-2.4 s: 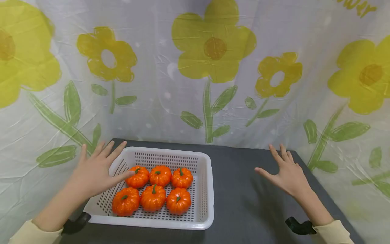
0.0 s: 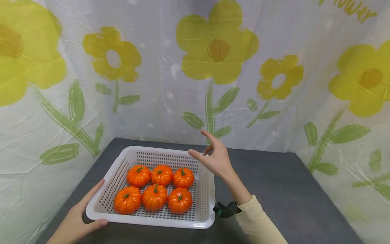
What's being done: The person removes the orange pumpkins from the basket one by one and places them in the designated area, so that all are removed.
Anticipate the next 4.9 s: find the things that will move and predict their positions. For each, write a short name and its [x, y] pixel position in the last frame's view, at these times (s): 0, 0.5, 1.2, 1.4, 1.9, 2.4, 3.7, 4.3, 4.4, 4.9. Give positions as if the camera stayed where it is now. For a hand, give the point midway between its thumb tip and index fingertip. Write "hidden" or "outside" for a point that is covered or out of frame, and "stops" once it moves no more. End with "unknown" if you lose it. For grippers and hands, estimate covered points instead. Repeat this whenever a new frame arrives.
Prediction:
small orange pumpkin: [183, 178] [183, 178] [183, 178] [183, 178] [183, 178] [181, 179] [181, 167] [184, 161] [186, 161] [203, 158]
right hand: [192, 140] [178, 141] [174, 160] [174, 165] [179, 173] [181, 181] [177, 166] [182, 159] [184, 159] [202, 156]

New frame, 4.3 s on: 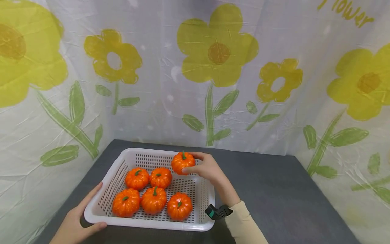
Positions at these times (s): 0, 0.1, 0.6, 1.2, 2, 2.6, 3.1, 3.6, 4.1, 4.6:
small orange pumpkin: [183, 163] [185, 163] [202, 160] [228, 157] [227, 166] [224, 167] stops
right hand: [181, 161] [184, 161] [201, 158] [227, 156] [226, 165] [224, 166] [224, 166] [225, 166] [226, 160] [219, 147]

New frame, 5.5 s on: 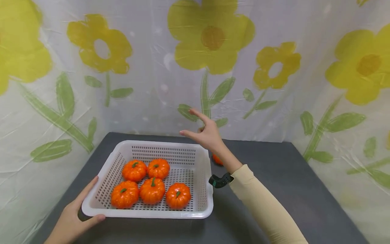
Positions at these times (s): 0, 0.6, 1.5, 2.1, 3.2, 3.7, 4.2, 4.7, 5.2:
small orange pumpkin: [158, 169] [158, 169] [158, 169] [158, 169] [157, 170] [156, 161] [163, 156] [173, 152] [184, 151]
right hand: [182, 121] [160, 126] [152, 154] [157, 162] [157, 168] [157, 158] [164, 153] [174, 151] [185, 150]

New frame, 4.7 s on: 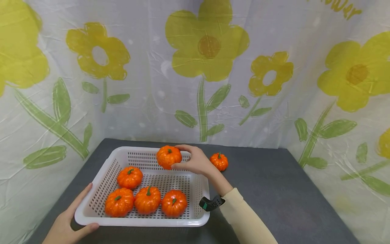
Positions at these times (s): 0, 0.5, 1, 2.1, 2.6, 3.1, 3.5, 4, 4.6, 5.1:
small orange pumpkin: [169, 157] [181, 156] [197, 158] [224, 152] [237, 152] [239, 161] [238, 163] stops
right hand: [170, 157] [181, 155] [198, 159] [224, 154] [237, 154] [239, 161] [238, 164] [237, 164] [236, 164] [238, 161]

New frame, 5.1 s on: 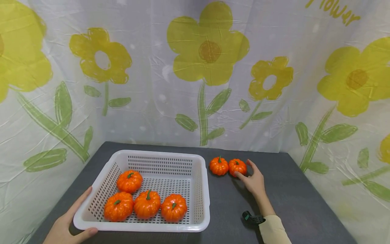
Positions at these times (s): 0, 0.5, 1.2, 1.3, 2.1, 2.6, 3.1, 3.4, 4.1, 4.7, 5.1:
right hand: [238, 165] [238, 154] [211, 153] [204, 151] [164, 136] [141, 140] [132, 148] [130, 159] [132, 173] [132, 179] [131, 179]

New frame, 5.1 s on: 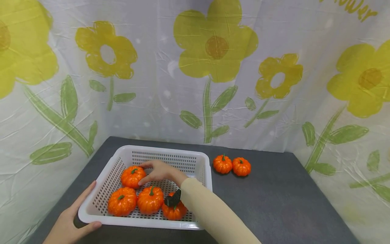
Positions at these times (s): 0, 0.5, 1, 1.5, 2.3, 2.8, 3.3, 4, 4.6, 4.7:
small orange pumpkin: [133, 177] [133, 177] [134, 174] [135, 156] [163, 151] [203, 150] [223, 160] [225, 166] [222, 180] [221, 181]
right hand: [135, 175] [134, 175] [135, 170] [137, 154] [164, 150] [203, 149] [223, 161] [226, 167] [220, 180] [221, 181]

